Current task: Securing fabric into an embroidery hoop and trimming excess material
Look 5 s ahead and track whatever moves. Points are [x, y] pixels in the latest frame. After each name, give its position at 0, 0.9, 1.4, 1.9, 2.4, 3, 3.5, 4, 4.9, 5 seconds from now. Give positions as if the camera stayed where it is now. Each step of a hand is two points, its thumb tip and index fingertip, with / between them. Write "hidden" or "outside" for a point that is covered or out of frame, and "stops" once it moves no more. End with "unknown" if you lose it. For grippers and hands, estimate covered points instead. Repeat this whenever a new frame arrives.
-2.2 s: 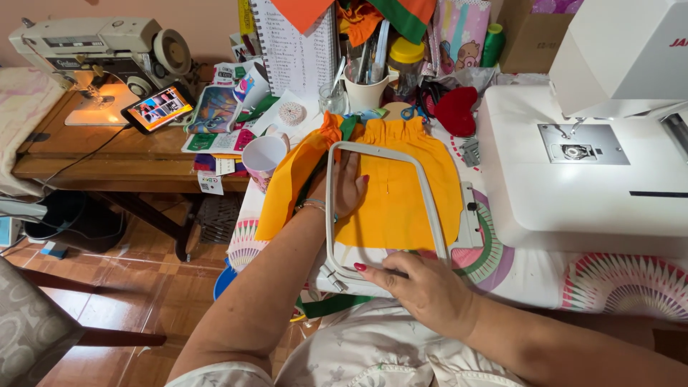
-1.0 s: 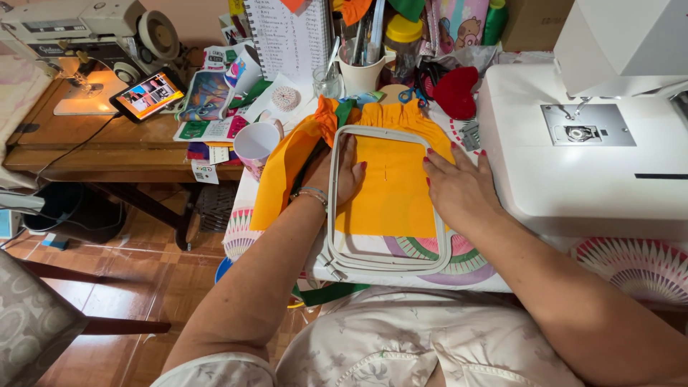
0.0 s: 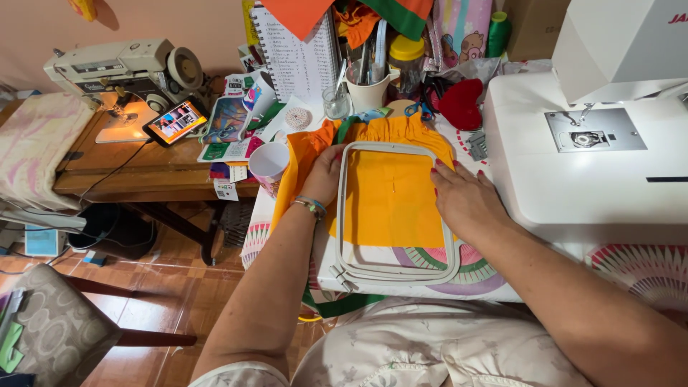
left hand: [340, 157]/[349, 145] [345, 165]/[351, 150] [352, 163]/[361, 145] [344, 167]/[353, 151] [340, 168]/[347, 153] [344, 171]/[350, 153] [354, 187]/[348, 157] [361, 196]/[355, 163] [405, 260]/[415, 218] [402, 251]/[409, 210]

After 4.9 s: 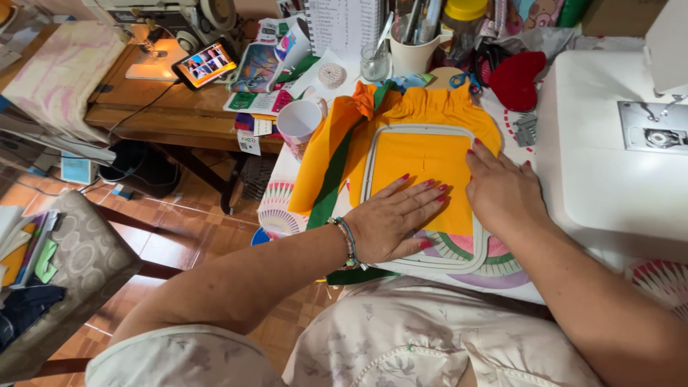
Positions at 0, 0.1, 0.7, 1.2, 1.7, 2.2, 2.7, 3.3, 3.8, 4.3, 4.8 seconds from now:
yellow ruffled fabric with green strap: [404, 159] [404, 159] [404, 159] [404, 159] [404, 159] [404, 159] [410, 159] [415, 152] stops
left hand: [427, 243]/[445, 201] [426, 233]/[441, 192] [362, 203]/[372, 196] [359, 202]/[362, 197] [351, 212]/[357, 198] [344, 204]/[359, 190] [390, 100]/[399, 93] [366, 78]/[367, 80] [358, 73]/[359, 83] [383, 87]/[370, 86] [392, 107]/[383, 92]
right hand: [474, 178]/[470, 155] [475, 177]/[471, 155] [405, 277]/[395, 257] [404, 263]/[392, 245] [406, 265]/[393, 248] [402, 268]/[393, 248] [463, 94]/[484, 84] [506, 87]/[509, 83] [519, 84]/[521, 84] [516, 82]/[515, 84] [501, 88]/[497, 92]

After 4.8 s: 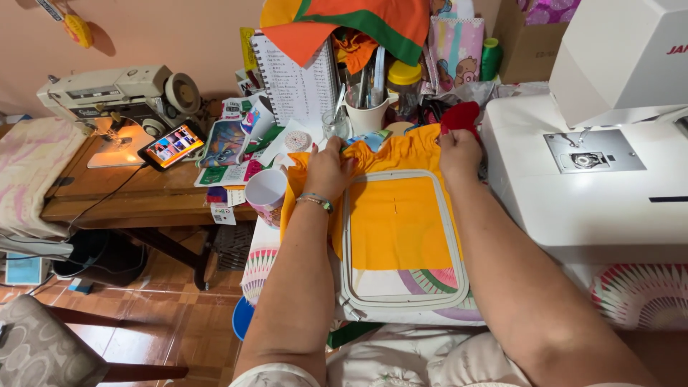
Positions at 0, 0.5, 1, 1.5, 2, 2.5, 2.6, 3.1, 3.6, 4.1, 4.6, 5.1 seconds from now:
left hand: [355, 161]/[344, 149] [329, 150]/[329, 147] [318, 140]/[321, 142] [321, 140]/[325, 144] [350, 166]/[350, 149] [351, 250]/[345, 232] [346, 233]/[341, 222] [348, 206]/[343, 205] [359, 207]/[350, 206] [376, 175]/[356, 171] [362, 172]/[351, 171] [347, 209]/[352, 200]
right hand: [444, 132]/[442, 136] [440, 137]/[443, 137] [446, 131]/[450, 134] [442, 133]/[446, 135] [406, 179]/[404, 164] [421, 250]/[411, 234] [422, 228]/[418, 211] [440, 216]/[438, 197] [441, 212]/[439, 193] [445, 211]/[442, 190] [442, 216]/[439, 195] [440, 216]/[438, 195]

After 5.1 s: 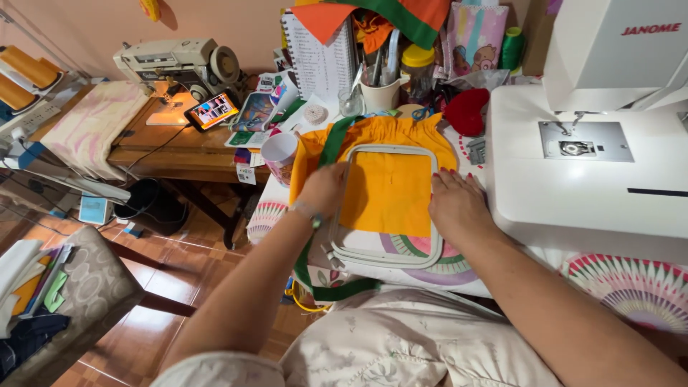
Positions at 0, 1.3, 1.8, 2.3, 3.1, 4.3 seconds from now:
left hand: [343, 174]/[350, 167] [324, 216]/[328, 209] [323, 218]/[328, 213] [351, 153]/[364, 147] [353, 156]/[366, 143] [353, 159]/[363, 145]
right hand: [432, 193]/[434, 174] [432, 197]/[429, 179] [433, 198]/[430, 181] [432, 196]/[430, 179] [445, 192]/[434, 172] [421, 213]/[416, 198]

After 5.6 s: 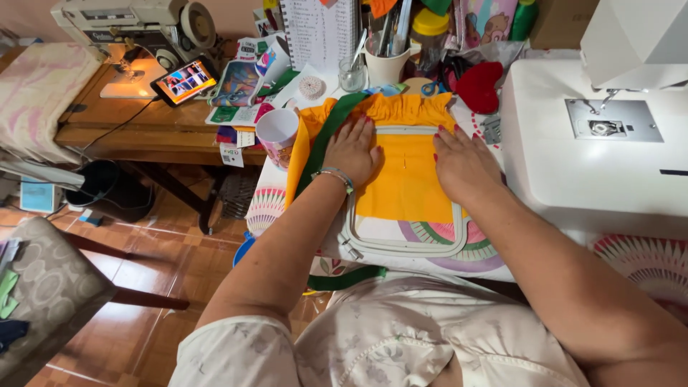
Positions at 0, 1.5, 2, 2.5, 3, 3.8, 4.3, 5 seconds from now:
left hand: [375, 147]/[370, 122] [351, 180]/[326, 175] [352, 169]/[341, 180] [352, 170]/[343, 181] [356, 187]/[347, 195] [352, 198]/[352, 205] [358, 142]/[343, 151] [357, 148]/[356, 153]
right hand: [439, 156]/[437, 138] [456, 194]/[467, 171] [457, 191]/[463, 169] [452, 192]/[451, 184] [453, 196]/[445, 177] [449, 199]/[435, 181] [450, 141]/[462, 131] [439, 137]/[438, 138]

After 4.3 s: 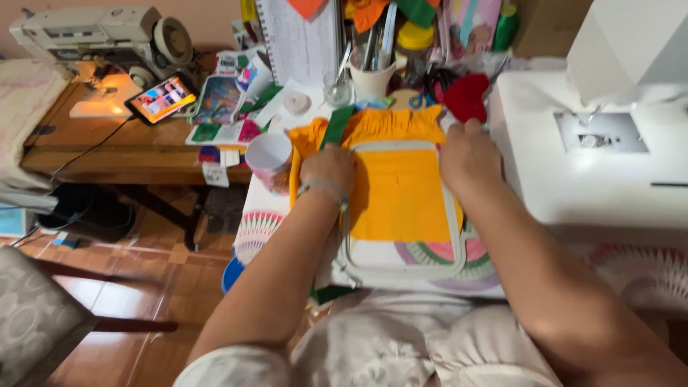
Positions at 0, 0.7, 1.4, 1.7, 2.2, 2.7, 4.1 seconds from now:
small gray hoop clip: hidden hidden hidden [454, 134] [445, 128] [346, 174] [339, 181]
left hand: [349, 154]/[334, 163] [349, 159]/[347, 164] [348, 193]/[341, 167] [346, 188]/[341, 169] [333, 182]/[339, 176] [345, 195]/[337, 184] [345, 192]/[333, 181]
right hand: [443, 147]/[454, 137] [433, 145]/[431, 146] [471, 137]/[462, 137] [468, 136]/[453, 138] [458, 135]/[449, 130] [356, 169]/[348, 171] [345, 175]/[329, 174]

